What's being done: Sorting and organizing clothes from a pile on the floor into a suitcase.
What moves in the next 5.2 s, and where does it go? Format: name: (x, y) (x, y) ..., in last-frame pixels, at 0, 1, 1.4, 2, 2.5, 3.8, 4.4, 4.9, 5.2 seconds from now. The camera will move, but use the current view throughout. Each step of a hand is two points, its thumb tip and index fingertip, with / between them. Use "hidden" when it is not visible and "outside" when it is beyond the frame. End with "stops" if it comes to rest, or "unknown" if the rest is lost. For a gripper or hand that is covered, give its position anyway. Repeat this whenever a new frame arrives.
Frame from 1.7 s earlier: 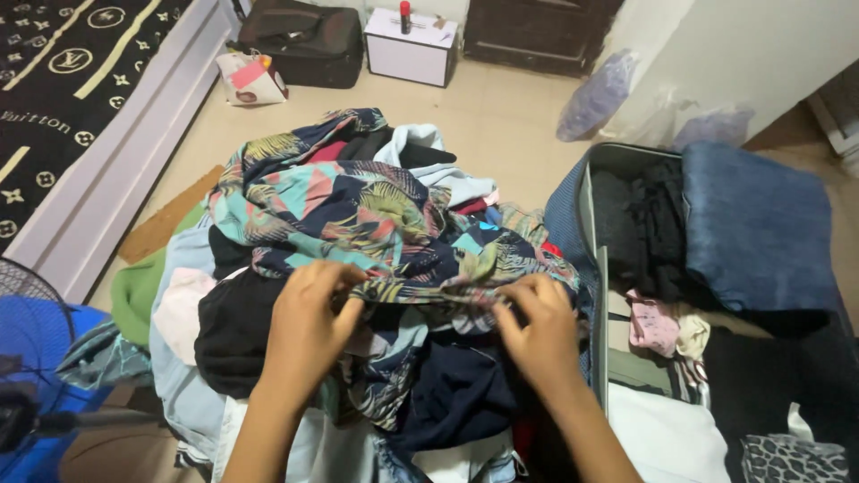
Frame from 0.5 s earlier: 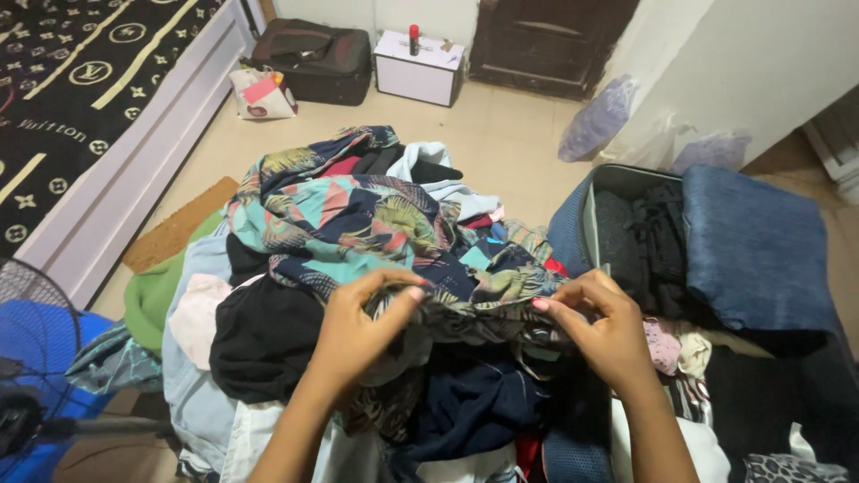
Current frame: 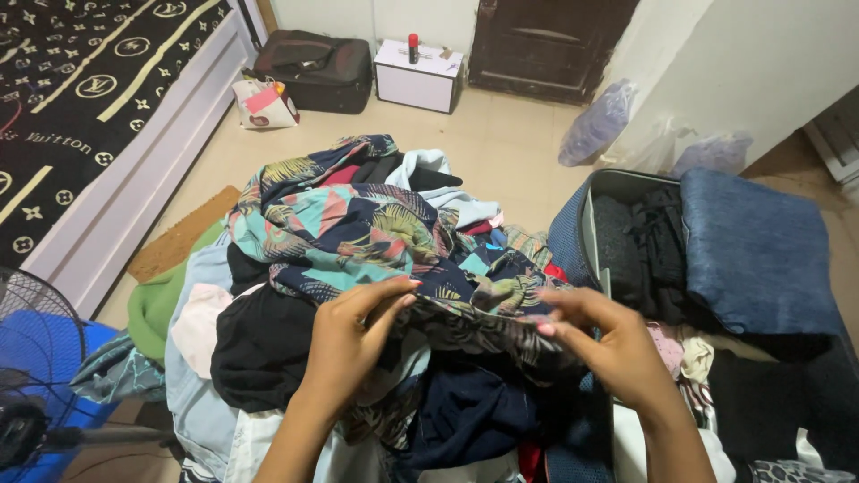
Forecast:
left hand: (404, 306)/(410, 286) (460, 349)/(454, 332) (455, 335)/(457, 320) (443, 333)/(440, 321) (440, 345)/(437, 329) (447, 340)/(438, 328) (450, 345)/(440, 333) (447, 342)/(438, 328) (450, 344)/(460, 323)
right hand: (548, 329)/(545, 307) (493, 335)/(486, 344) (483, 325)/(490, 321) (462, 326)/(470, 327) (462, 349)/(464, 341) (464, 338)/(478, 321) (474, 345)/(483, 324) (467, 347)/(477, 330) (470, 352)/(474, 334)

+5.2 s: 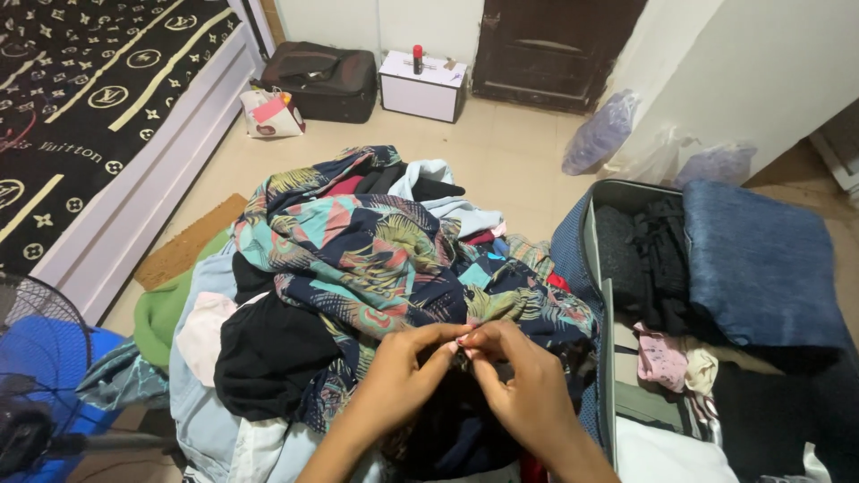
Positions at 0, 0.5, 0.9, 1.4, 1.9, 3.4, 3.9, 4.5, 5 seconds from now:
left hand: (454, 349)/(464, 329) (473, 352)/(466, 344) (471, 349)/(469, 320) (450, 326)/(447, 309) (422, 317)/(429, 300) (414, 322)/(412, 345) (340, 307)/(346, 300) (354, 250)/(360, 235) (461, 337)/(461, 308)
right hand: (475, 358)/(478, 340) (491, 341)/(502, 328) (490, 349)/(500, 339) (489, 353)/(493, 331) (518, 331)/(538, 327) (602, 296)/(589, 296) (635, 292)/(617, 271) (581, 270)/(576, 282) (506, 320)/(500, 326)

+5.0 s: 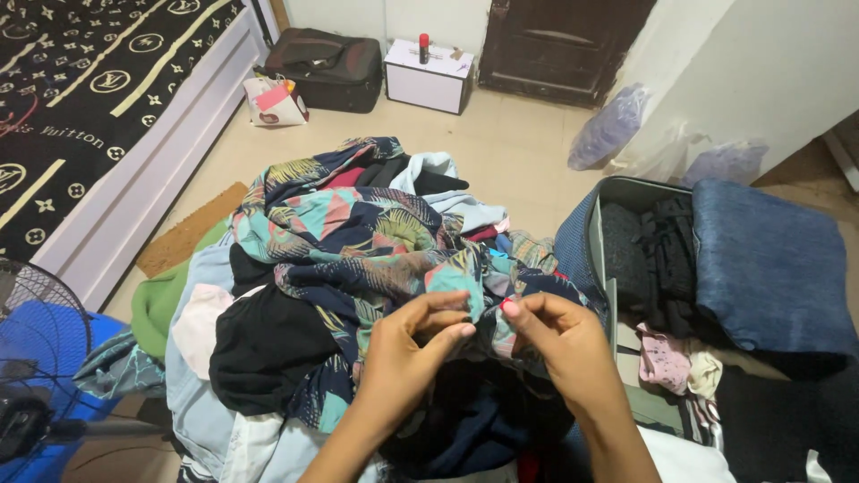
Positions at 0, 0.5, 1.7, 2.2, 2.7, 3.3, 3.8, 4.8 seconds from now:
left hand: (465, 329)/(465, 300) (472, 330)/(469, 331) (471, 323)/(475, 328) (463, 315)/(474, 328) (471, 323)/(483, 333) (464, 318)/(466, 325) (437, 297)/(444, 304) (374, 296)/(377, 288)
right hand: (510, 313)/(504, 319) (502, 323)/(492, 322) (483, 337)/(484, 313) (487, 331)/(483, 315) (497, 328)/(494, 322) (488, 330)/(488, 322) (481, 355)/(487, 323) (557, 316)/(553, 304)

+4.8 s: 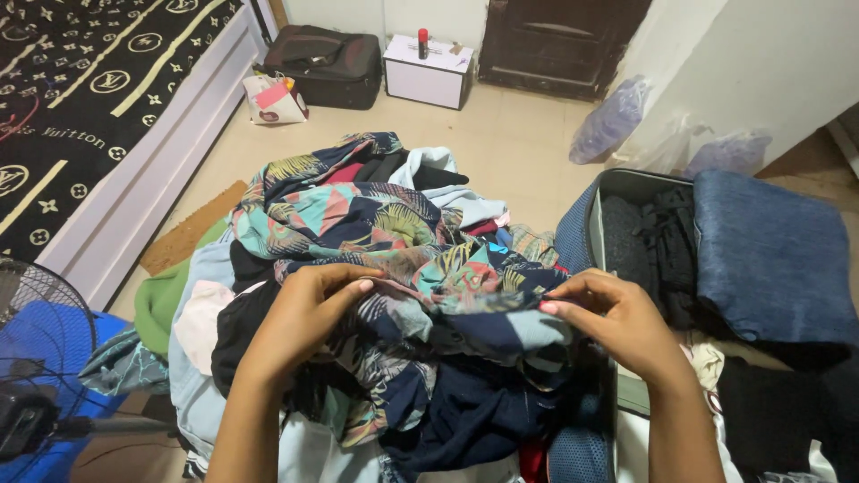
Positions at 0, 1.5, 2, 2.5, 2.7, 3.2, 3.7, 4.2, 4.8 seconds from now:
navy tropical-print button-up shirt: (400, 271) (397, 255) (396, 254) (395, 256) (394, 258) (396, 256) (397, 254) (401, 257) (416, 286)
left hand: (371, 290)/(374, 282) (465, 302)/(471, 282) (468, 294)/(471, 278) (456, 295)/(462, 290) (454, 300)/(460, 296) (461, 301)/(444, 274) (465, 308)/(448, 282) (459, 329)/(462, 299) (432, 201)/(433, 194)
right hand: (553, 310)/(549, 298) (495, 306)/(489, 292) (492, 302)/(484, 288) (490, 312)/(475, 286) (475, 311)/(471, 291) (465, 322)/(465, 300) (488, 311)/(472, 303) (484, 300)/(497, 280) (492, 263)/(508, 240)

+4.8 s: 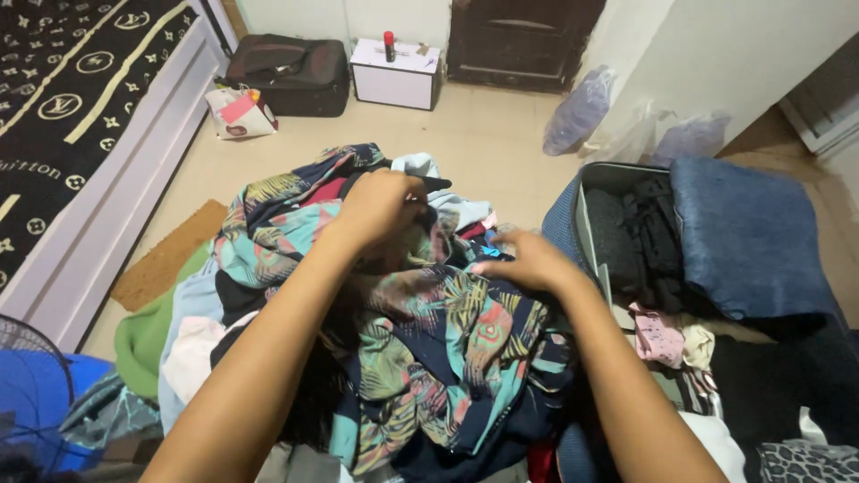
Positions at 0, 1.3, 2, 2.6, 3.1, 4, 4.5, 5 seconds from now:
navy tropical-print button-up shirt: (409, 295) (401, 291) (392, 287) (398, 275) (394, 211) (400, 164) (416, 63) (442, 53)
left hand: (418, 209)/(419, 202) (387, 126)/(386, 126) (391, 141)/(391, 106) (338, 56)/(338, 40) outside unknown
right hand: (484, 265)/(497, 241) (422, 168)/(427, 154) (437, 115)/(429, 131) (459, 217)/(447, 203) (528, 14)/(512, 26) (463, 79)/(452, 63) outside outside

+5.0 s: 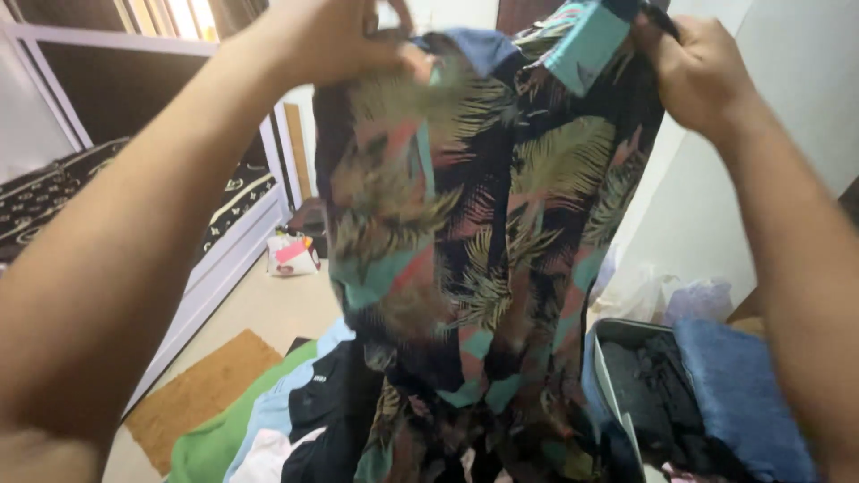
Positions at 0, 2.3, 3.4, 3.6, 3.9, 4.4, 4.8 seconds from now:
navy tropical-print button-up shirt: (483, 248) (467, 187) (505, 245) (515, 302) (459, 349) (439, 380) (430, 387)
right hand: (654, 34)/(635, 50) outside (703, 140)/(691, 112) (695, 191)/(679, 161) (566, 199)/(560, 197) (504, 298)/(509, 300) (491, 325)/(493, 322)

